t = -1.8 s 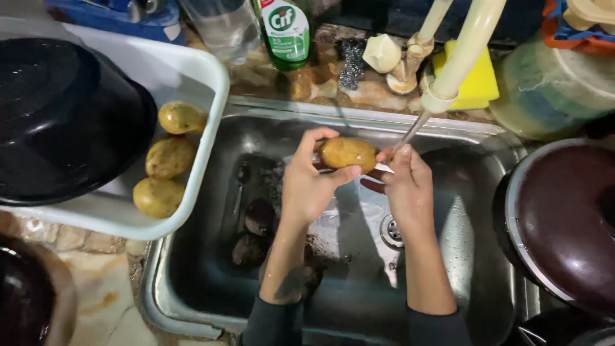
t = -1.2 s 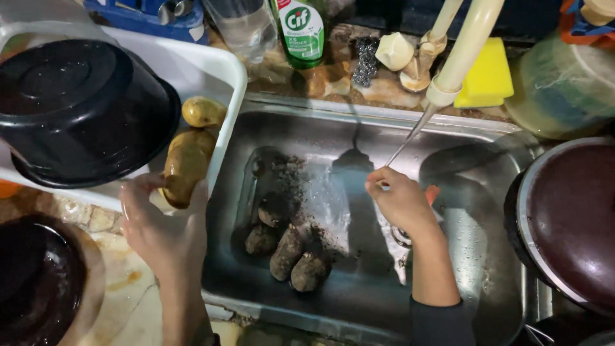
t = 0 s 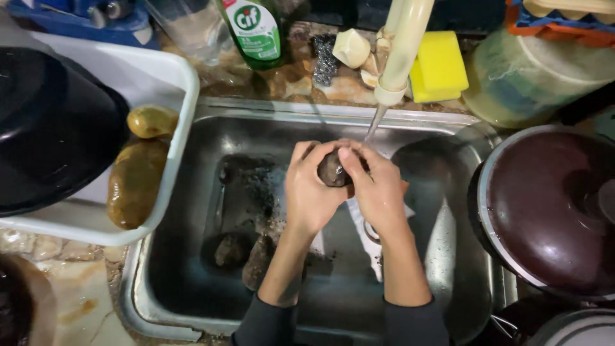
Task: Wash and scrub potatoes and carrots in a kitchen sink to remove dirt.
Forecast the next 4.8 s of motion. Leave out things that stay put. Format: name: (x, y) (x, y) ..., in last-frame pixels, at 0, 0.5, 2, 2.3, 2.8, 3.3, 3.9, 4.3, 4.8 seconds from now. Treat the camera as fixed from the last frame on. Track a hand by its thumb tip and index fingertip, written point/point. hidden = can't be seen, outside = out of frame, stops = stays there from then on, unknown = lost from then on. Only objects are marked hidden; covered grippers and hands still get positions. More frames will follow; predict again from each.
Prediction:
small round muddy potato: (334, 169) (344, 169) (356, 169) (360, 164) (346, 160) (346, 163) (344, 161) (346, 160) (346, 154)
left hand: (355, 185)/(342, 144) (360, 187)/(342, 134) (349, 149)/(350, 156) (345, 151)/(352, 150) (330, 151)/(343, 141) (323, 149)/(341, 140) (343, 155)/(338, 138) (332, 152)/(339, 139) (353, 157)/(344, 140)
right hand: (345, 152)/(344, 145) (355, 152)/(344, 160) (363, 145)/(365, 150) (369, 139)/(380, 149) (361, 141)/(360, 145) (376, 144)/(354, 151) (365, 161)/(349, 143) (367, 147)/(352, 136) (360, 137)/(354, 133)

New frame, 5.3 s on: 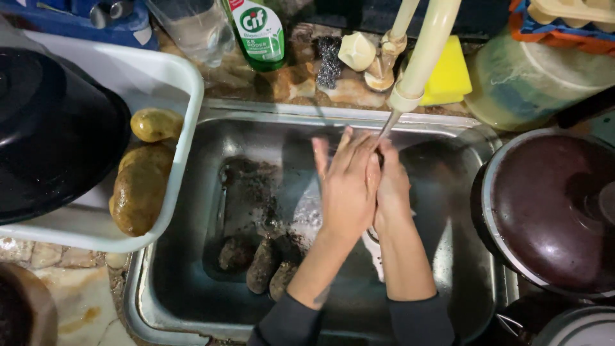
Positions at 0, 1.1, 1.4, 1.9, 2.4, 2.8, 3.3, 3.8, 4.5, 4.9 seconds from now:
small round muddy potato: hidden (381, 174) (380, 174) (382, 169) (383, 168) (384, 167) (384, 162) (363, 164) (382, 179) (370, 172)
small orange scrub brush: (402, 196) (402, 196) (402, 196) (402, 196) (402, 196) (402, 196) (402, 196) (402, 196) (402, 196) (391, 175)
left hand: (374, 154)/(375, 135) (362, 159)/(357, 157) (359, 150)/(361, 153) (321, 137)/(340, 155) (359, 146)/(356, 150) (366, 146)/(359, 147) (362, 148)/(358, 144) (341, 143)/(363, 144) (389, 169)/(389, 154) (354, 144)/(373, 147)
right hand: (387, 143)/(370, 143) (367, 158)/(370, 156) (376, 146)/(369, 154) (364, 155)/(365, 145) (365, 157)/(371, 150) (368, 155)/(374, 149) (368, 149)/(369, 145) (389, 134)/(370, 140) (403, 137)/(381, 138) (392, 196)/(407, 182)

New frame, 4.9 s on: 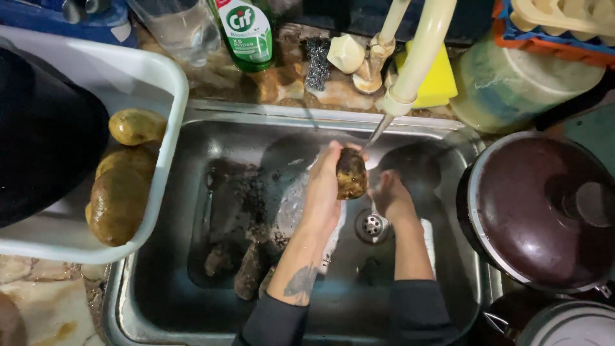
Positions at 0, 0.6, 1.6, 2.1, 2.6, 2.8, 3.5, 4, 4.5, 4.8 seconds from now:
small round muddy potato: (351, 174) (345, 177) (351, 182) (332, 179) (328, 172) (330, 176) (336, 176) (337, 180) (342, 183) (333, 160)
small orange scrub brush: (370, 184) (354, 152) (362, 156) (347, 163) (346, 163) (336, 166) (337, 167) (344, 164) (359, 166) (350, 161)
left hand: (334, 146)/(352, 149) (316, 144)/(344, 150) (317, 148)/(346, 154) (292, 151)/(337, 154) (300, 146)/(331, 147) (302, 148)/(330, 148) (307, 149)/(332, 149) (305, 145)/(334, 147) (330, 150)/(339, 154) (333, 148)/(326, 142)
right hand: (372, 195)/(386, 181) (360, 156)/(360, 144) (369, 161)/(373, 152) (349, 170)/(350, 157) (350, 170)/(351, 158) (345, 168)/(346, 153) (353, 166)/(354, 154) (362, 160)/(363, 150) (367, 168)/(366, 158) (359, 165)/(363, 153)

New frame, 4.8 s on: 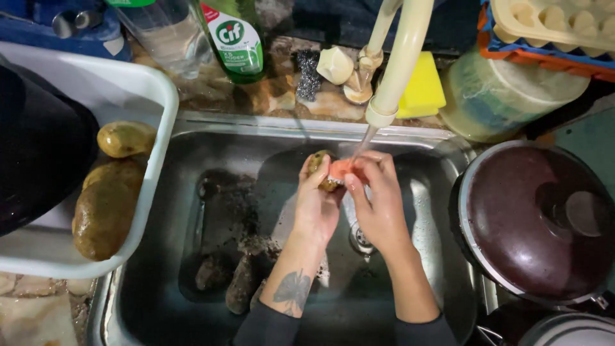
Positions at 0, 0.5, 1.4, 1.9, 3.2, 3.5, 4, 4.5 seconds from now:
small round muddy potato: (325, 170) (343, 189) (333, 197) (330, 178) (314, 171) (324, 168) (327, 188) (329, 183)
small orange scrub brush: (340, 171) (347, 170) (330, 174) (348, 166) (345, 166) (318, 186) (340, 177) (359, 172)
left hand: (325, 159)/(318, 153) (320, 160)/(335, 164) (320, 168)/(337, 165) (308, 160)/(328, 160) (295, 165)/(311, 154) (303, 153)/(318, 151) (317, 163)/(328, 162) (311, 159)/(327, 158)
right hand: (348, 175)/(353, 164) (356, 173)/(355, 162) (345, 171)/(348, 163) (355, 171)/(356, 159) (351, 177)/(354, 161) (315, 196)/(315, 182) (345, 177)/(346, 165) (356, 175)/(358, 165)

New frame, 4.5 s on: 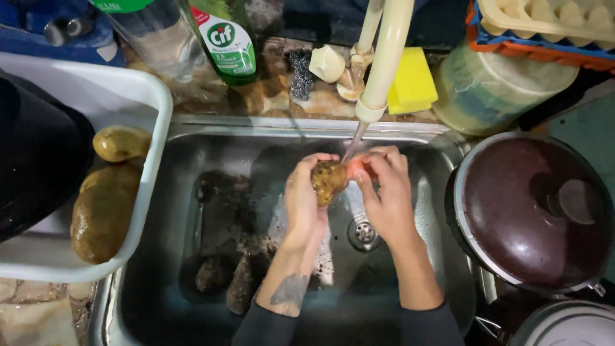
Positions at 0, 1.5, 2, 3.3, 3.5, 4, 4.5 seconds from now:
small round muddy potato: (328, 181) (334, 183) (325, 180) (326, 181) (337, 183) (316, 181) (312, 174)
small orange scrub brush: (357, 169) (353, 163) (333, 172) (337, 174) (343, 165) (346, 169) (317, 180)
left hand: (309, 158)/(324, 156) (312, 155)/(336, 160) (312, 150)/(333, 163) (313, 150)/(338, 158) (322, 151)/(341, 166) (296, 153)/(321, 153) (297, 164)/(316, 156)
right hand: (353, 172)/(355, 162) (350, 167)/(352, 159) (336, 176)/(337, 167) (339, 180)/(343, 167) (348, 169)/(353, 158) (342, 173)/(344, 161) (326, 178)/(331, 167)

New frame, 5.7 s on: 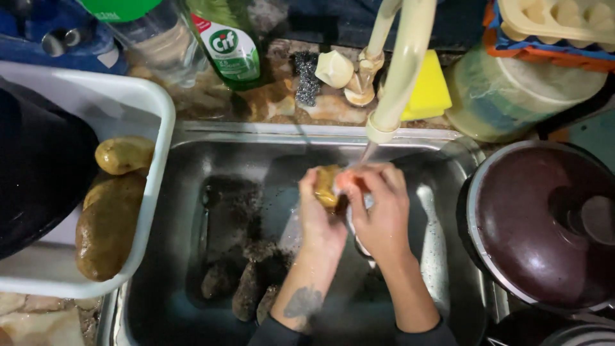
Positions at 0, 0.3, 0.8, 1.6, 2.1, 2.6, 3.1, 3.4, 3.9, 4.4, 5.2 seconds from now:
small orange scrub brush: (347, 180) (350, 182) (331, 206) (351, 176) (355, 171) (350, 176) (348, 175) (344, 182) (344, 183) (336, 184) (336, 185)
left hand: (311, 172)/(328, 170) (316, 172)/(330, 171) (309, 168)/(326, 168) (321, 165)/(326, 159) (319, 170)/(325, 167) (313, 171)/(312, 168) (319, 175)/(330, 176) (323, 176)/(331, 176) (318, 173)/(325, 171) (321, 175)/(330, 173) (313, 173)/(324, 170)
right hand: (343, 190)/(340, 183) (342, 193)/(340, 185) (338, 203)/(340, 190) (359, 178)/(362, 168) (355, 177)/(362, 167) (342, 180)/(346, 174) (355, 177)/(357, 169) (355, 180)/(356, 173) (342, 191)/(346, 181) (342, 186)/(345, 178) (332, 193)/(334, 184)

